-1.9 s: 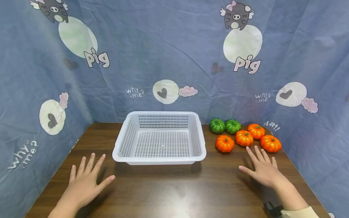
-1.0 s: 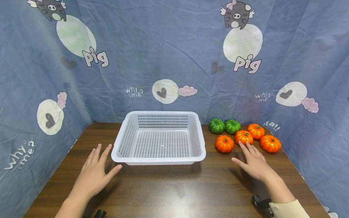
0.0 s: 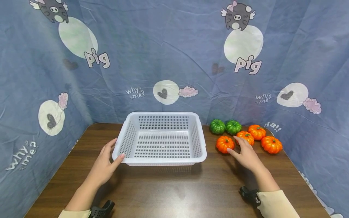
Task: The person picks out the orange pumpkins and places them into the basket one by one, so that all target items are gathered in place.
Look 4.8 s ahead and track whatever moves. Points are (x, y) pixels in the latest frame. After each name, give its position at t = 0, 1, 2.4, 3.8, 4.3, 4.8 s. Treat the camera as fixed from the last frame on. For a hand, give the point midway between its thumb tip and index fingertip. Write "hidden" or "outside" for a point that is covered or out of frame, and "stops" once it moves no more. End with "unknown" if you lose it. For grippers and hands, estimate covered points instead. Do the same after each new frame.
small orange pumpkin: (225, 145) (225, 145) (224, 144) (224, 142) (215, 139) (203, 137)
right hand: (225, 142) (221, 141) (219, 142) (219, 140) (210, 137) (198, 135)

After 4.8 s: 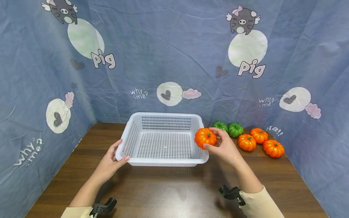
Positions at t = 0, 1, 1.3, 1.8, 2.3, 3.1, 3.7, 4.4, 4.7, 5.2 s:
small orange pumpkin: (206, 139) (180, 138) (173, 138) (163, 136) (151, 139) (145, 143) (145, 146) (143, 149) stops
right hand: (201, 137) (175, 136) (169, 136) (158, 134) (146, 137) (139, 140) (140, 144) stops

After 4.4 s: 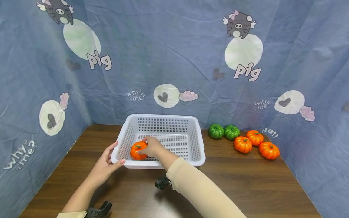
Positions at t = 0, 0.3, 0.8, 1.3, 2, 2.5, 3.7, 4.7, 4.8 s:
right hand: (136, 147) (136, 147) (136, 146) (135, 143) (140, 139) (152, 142) (193, 139) (214, 136) (216, 136)

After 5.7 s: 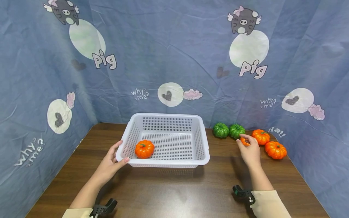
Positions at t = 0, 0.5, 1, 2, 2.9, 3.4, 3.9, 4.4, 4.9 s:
small orange pumpkin: (246, 142) (246, 142) (248, 144) (248, 144) (248, 144) (248, 142) (246, 140) (241, 137) (231, 134)
right hand: (233, 137) (240, 138) (244, 139) (244, 142) (244, 143) (244, 140) (241, 137) (236, 133) (226, 130)

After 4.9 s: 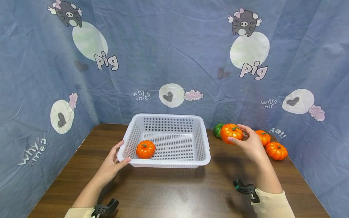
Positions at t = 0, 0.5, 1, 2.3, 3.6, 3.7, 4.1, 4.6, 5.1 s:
small orange pumpkin: (232, 134) (220, 131) (207, 129) (177, 127) (163, 133) (163, 135) stops
right hand: (227, 130) (216, 128) (203, 125) (173, 123) (158, 130) (157, 132) stops

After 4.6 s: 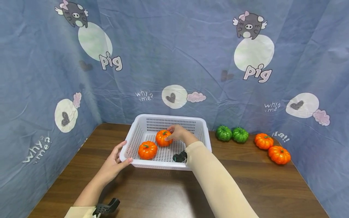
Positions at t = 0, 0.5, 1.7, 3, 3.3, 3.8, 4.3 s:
right hand: (161, 135) (161, 134) (165, 128) (184, 139) (190, 141) (201, 142) (217, 142)

